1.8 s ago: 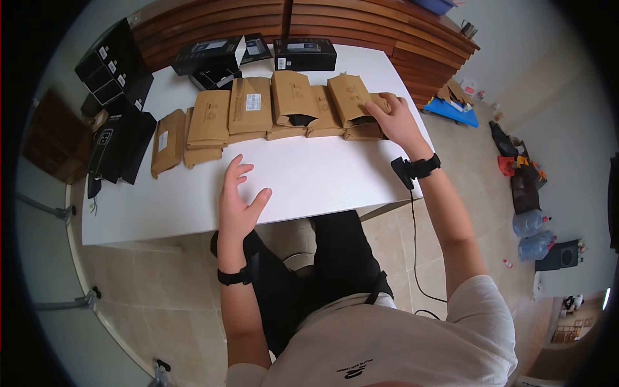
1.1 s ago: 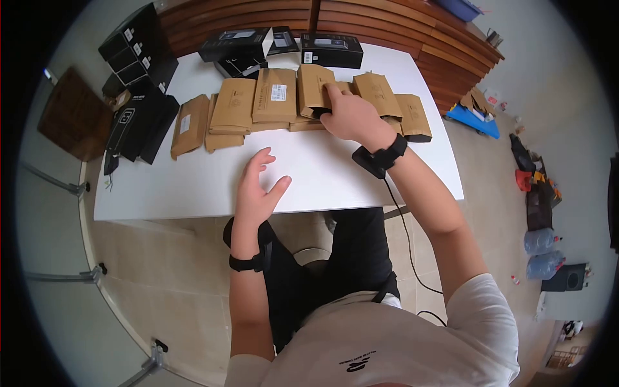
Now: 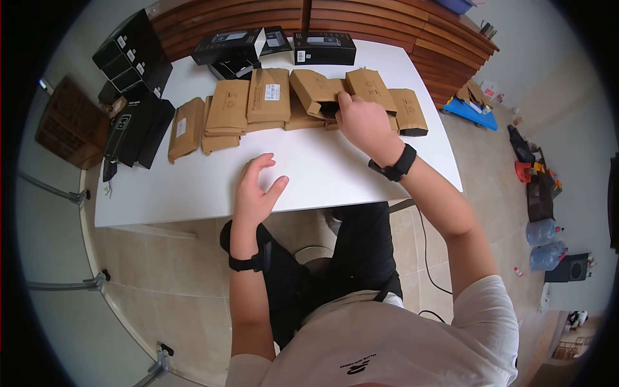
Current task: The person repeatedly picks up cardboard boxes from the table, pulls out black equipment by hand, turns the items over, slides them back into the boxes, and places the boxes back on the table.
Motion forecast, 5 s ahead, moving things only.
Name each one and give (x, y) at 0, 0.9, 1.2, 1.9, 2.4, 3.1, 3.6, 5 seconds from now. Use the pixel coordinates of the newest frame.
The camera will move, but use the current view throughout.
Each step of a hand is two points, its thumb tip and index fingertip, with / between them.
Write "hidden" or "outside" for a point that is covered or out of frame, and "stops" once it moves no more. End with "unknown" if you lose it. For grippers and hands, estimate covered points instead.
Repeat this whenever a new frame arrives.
plain brown cardboard box: (314, 93) (318, 95) (322, 104) (265, 155) (274, 152) (281, 152) (282, 155) (282, 162)
folded black strap: (329, 109) hidden hidden hidden hidden hidden hidden (321, 162)
left hand: (284, 179)/(271, 156) (284, 179)/(273, 159) (282, 178)/(271, 158) (242, 165)/(239, 141) (249, 160)/(241, 139) (257, 168)/(243, 140) (266, 171)/(248, 140) (267, 173)/(254, 146)
right hand: (345, 110)/(347, 102) (302, 123)/(339, 88) (319, 134)/(347, 95) (304, 136)/(301, 125) (312, 149)/(302, 129) (315, 148)/(302, 132) (316, 155)/(302, 136) (326, 166)/(325, 150)

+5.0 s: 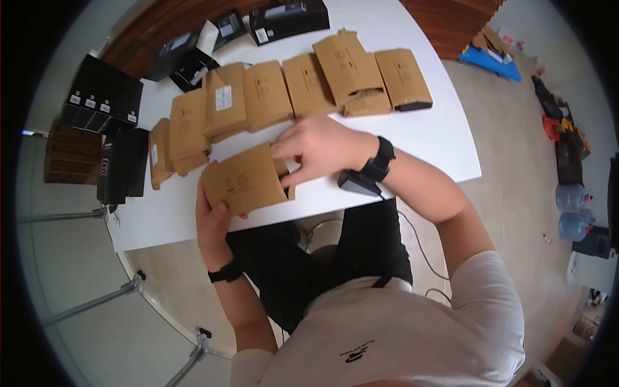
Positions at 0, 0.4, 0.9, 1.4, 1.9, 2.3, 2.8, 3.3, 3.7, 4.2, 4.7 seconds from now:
plain brown cardboard box: (246, 180) (246, 183) (230, 169) (235, 171) (226, 169) (220, 165) (247, 176) (238, 181) stops
folded black strap: (283, 178) (279, 181) (259, 146) (270, 149) (270, 130) (290, 108) (293, 144) (291, 157) (239, 154) (266, 127) (268, 122)
left hand: (224, 205)/(217, 165) (216, 205)/(218, 165) (201, 196)/(206, 168) (207, 196)/(209, 168) (199, 196)/(202, 169) (189, 192)/(196, 171) (235, 188)/(214, 169) (311, 171)/(278, 138) (255, 154)/(226, 134) (257, 204)/(214, 170) (248, 203)/(207, 173)
right hand: (287, 185)/(284, 164) (286, 184)/(278, 164) (279, 157)/(262, 134) (273, 145)/(268, 135) (291, 106)/(279, 101) (326, 73)/(301, 70) (301, 98)/(277, 94) (282, 126)/(268, 109) (266, 150)/(249, 122) (279, 108)/(265, 110) (282, 105)/(271, 108)

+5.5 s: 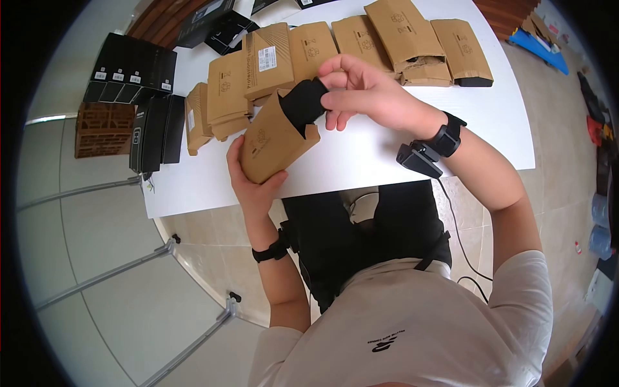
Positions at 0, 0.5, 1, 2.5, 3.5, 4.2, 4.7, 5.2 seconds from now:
plain brown cardboard box: (276, 140) (277, 142) (277, 143) (284, 149) (307, 78) (321, 51) (336, 31) (336, 31)
folded black strap: (303, 104) (295, 119) (294, 121) (308, 137) hidden hidden hidden hidden
striped brown cardboard box with white label: (268, 60) (268, 60) (268, 60) (268, 60) (268, 60) (268, 60) (268, 60) (276, 50)
left hand: (288, 171)/(243, 137) (288, 173)/(245, 135) (286, 176)/(251, 137) (286, 181)/(260, 135) (319, 124)/(262, 94) (347, 96)/(296, 62) (343, 65)/(318, 46) (299, 64)/(252, 63)
right hand: (330, 100)/(318, 83) (321, 130)/(303, 118) (328, 139)/(309, 118) (336, 143)/(321, 137) (357, 32)/(345, 26) (349, 76)/(348, 69) (356, 74)/(356, 74) (348, 81)/(343, 79)

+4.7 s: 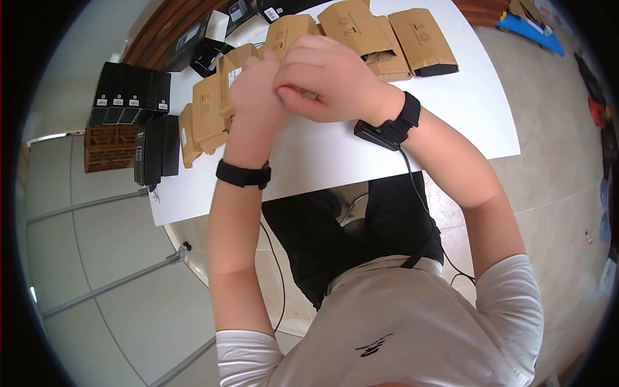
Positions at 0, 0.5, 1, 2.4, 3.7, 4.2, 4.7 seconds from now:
striped brown cardboard box with white label: (237, 66) (242, 71) (226, 99) (267, 147) (261, 151) (253, 146) (250, 147)
black drawstring pouch: hidden hidden hidden (296, 124) (288, 134) (278, 120) (276, 113)
left hand: (296, 77)/(274, 63) (260, 82)/(224, 85) (233, 126)/(206, 102) (262, 175)/(236, 135) (252, 180)/(233, 137) (241, 174)/(227, 140) (242, 178)/(227, 141)
right hand: (286, 89)/(284, 89) (284, 95)/(281, 94) (286, 97)/(283, 94) (302, 138)/(297, 116) (285, 143)/(283, 131) (281, 142)/(270, 101) (282, 128)/(265, 101)

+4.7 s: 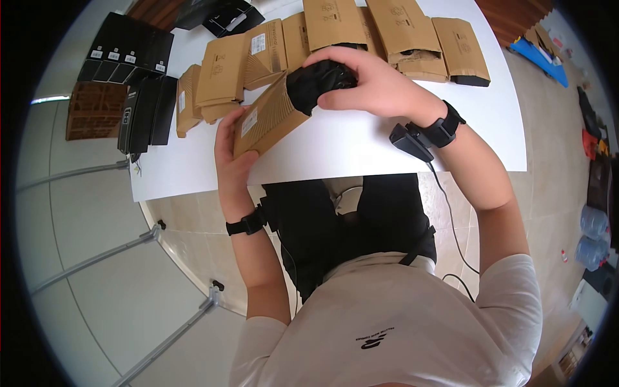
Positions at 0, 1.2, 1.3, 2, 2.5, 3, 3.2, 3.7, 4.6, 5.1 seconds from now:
striped brown cardboard box with white label: (269, 119) (273, 120) (272, 119) (279, 119) (281, 119) (261, 112) (266, 112) (271, 114) (238, 86) (272, 30)
black drawstring pouch: (317, 84) (321, 77) (317, 88) (315, 101) (317, 103) (284, 84) (291, 86) (299, 92) hidden hidden
left hand: (255, 153)/(241, 108) (256, 149)/(246, 111) (258, 151)/(247, 111) (265, 153)/(250, 108) (267, 156)/(253, 108) (247, 144)/(236, 108) (250, 145)/(240, 108) (254, 151)/(245, 108) (251, 112)/(209, 98) (287, 48)/(246, 38)
right hand: (322, 103)/(305, 69) (322, 85)/(312, 60) (318, 103)/(307, 73) (316, 100)/(303, 85) (317, 104)/(313, 101) (315, 102)/(318, 97) (315, 85)/(322, 90) (321, 68)/(317, 58) (350, 67)/(315, 47) (345, 55)/(329, 49)

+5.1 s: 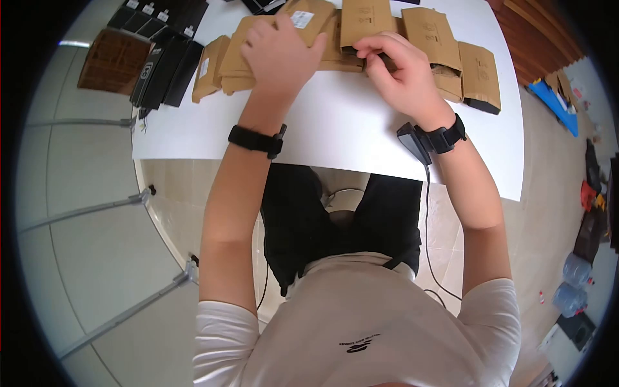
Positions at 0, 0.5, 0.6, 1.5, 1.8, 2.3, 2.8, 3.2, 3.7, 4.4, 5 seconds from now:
plain brown cardboard box: (237, 53) (237, 53) (255, 37) (321, 102) (317, 97) (324, 104) (303, 101) (302, 113) (285, 114) (287, 103) (287, 103)
black strap harness with buckles: hidden hidden hidden hidden hidden hidden (352, 71) (352, 83) (345, 80) (366, 64) (346, 58)
left hand: (319, 38)/(283, 21) (258, 51)/(238, 33) (261, 56)/(244, 35) (294, 141)/(294, 87) (299, 136)/(284, 83) (301, 139)/(290, 87) (284, 137)/(266, 89) (281, 147)/(268, 100) (268, 150)/(252, 105) (274, 129)/(233, 84) (320, 67)/(333, 51)
right hand: (373, 55)/(360, 47) (365, 62)/(354, 59) (365, 63)/(354, 60) (358, 90)/(337, 75) (357, 89)/(342, 80) (355, 104)/(352, 103) (348, 89)/(335, 68) (346, 96)/(341, 85) (357, 75)/(353, 67) (386, 43)/(387, 40) (372, 51)/(380, 46)

